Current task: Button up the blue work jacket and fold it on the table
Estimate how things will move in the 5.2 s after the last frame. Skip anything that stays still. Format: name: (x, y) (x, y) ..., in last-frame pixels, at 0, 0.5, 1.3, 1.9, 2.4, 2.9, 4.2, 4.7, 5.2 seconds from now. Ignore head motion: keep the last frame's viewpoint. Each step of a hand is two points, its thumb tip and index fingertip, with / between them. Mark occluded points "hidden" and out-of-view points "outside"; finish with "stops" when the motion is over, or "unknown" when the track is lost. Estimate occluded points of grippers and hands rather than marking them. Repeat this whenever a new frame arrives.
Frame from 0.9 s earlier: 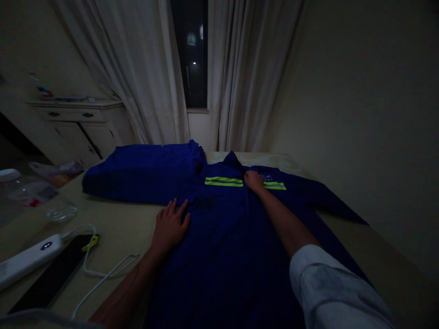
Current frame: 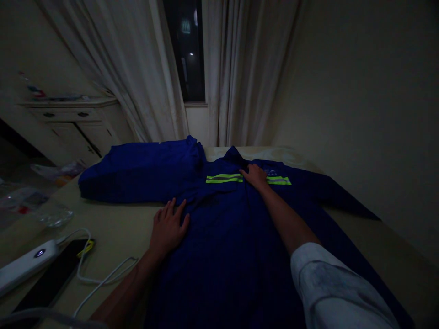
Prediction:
blue work jacket with neon stripes: (244, 233) (246, 233) (244, 238) (260, 267) (252, 250) (253, 254) (252, 251) (254, 257) (256, 258)
left hand: (187, 215)/(185, 201) (187, 215)/(184, 201) (188, 213)/(181, 199) (212, 311)/(210, 309) outside outside unknown
right hand: (240, 170)/(246, 170) (247, 168)/(246, 169) (253, 165)/(253, 165) outside outside outside outside outside outside

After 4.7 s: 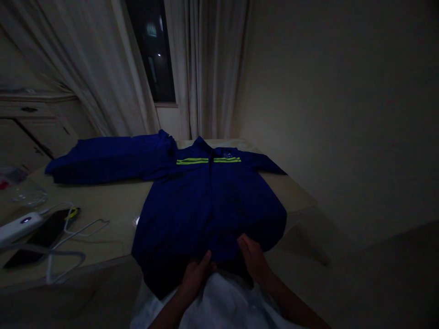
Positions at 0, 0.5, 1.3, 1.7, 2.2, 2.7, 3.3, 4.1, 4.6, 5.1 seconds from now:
blue work jacket with neon stripes: (210, 197) (210, 197) (209, 202) (213, 201) (213, 198) (212, 201) (212, 198) (221, 197) (218, 198) (217, 199)
left hand: (214, 252)/(216, 261) (215, 254)/(215, 252) (224, 281)/(226, 276) (209, 173)/(212, 174) (208, 169)/(206, 163) (208, 169)/(208, 163) (208, 168)/(208, 163) (243, 276)/(236, 285) unknown
right hand: (239, 238)/(239, 250) (219, 234)/(228, 236) (220, 197)/(217, 188) (214, 177)/(217, 174) (209, 160)/(210, 158) (210, 160)/(209, 161) (220, 192)/(219, 194) (248, 253)/(246, 252) (245, 260)/(243, 261) (247, 265)/(245, 264)

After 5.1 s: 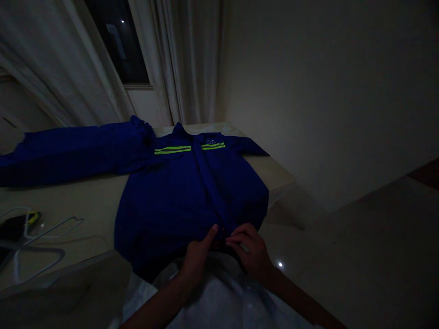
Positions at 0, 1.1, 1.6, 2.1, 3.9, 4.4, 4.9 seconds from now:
left hand: (217, 227)/(218, 239) (220, 232)/(220, 244) (219, 232)/(220, 245) (221, 237)/(217, 251) (217, 237)/(216, 246) (217, 240)/(214, 248) unknown

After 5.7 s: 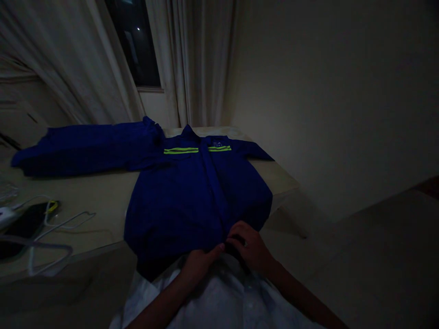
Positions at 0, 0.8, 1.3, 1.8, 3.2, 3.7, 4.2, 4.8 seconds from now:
left hand: (222, 244)/(218, 261) (225, 243)/(223, 247) (226, 244)/(222, 247) unknown
right hand: (227, 237)/(228, 240) (227, 239)/(226, 237) (227, 243)/(226, 243) (229, 237)/(225, 239) (215, 145)/(215, 141) (262, 156)/(267, 154) (263, 156)/(266, 155) (257, 153)/(261, 154)

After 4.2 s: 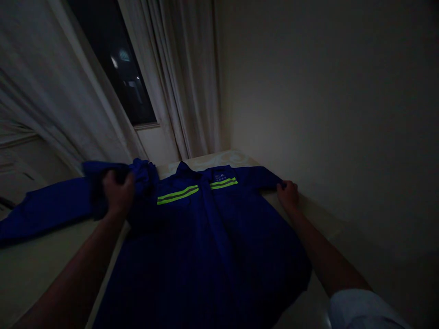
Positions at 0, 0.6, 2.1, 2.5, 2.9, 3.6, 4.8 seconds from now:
blue work jacket with neon stripes: (209, 239) (213, 238) (209, 230) (210, 228) (210, 230) (220, 233) (206, 241)
left hand: (155, 173)/(154, 172) (186, 206)/(186, 196) (221, 183)/(221, 178) (186, 173)/(183, 173) (193, 188)/(191, 185) (161, 197)/(153, 192) (145, 202)/(140, 192)
right hand: (278, 185)/(281, 183) (270, 182)/(274, 181) (268, 184)/(273, 182) (267, 185)/(273, 183) (268, 185)/(273, 182) (277, 177)/(281, 179) (204, 200)/(205, 202)

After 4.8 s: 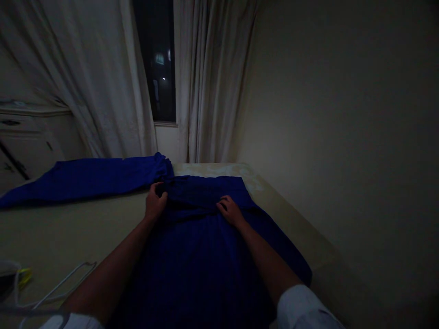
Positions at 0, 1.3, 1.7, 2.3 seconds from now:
blue work jacket with neon stripes: (209, 242) (215, 273) (208, 202) (213, 217)
right hand: (217, 203)/(217, 205) (330, 316)/(321, 312) (281, 171)/(266, 180) (254, 217)/(250, 217)

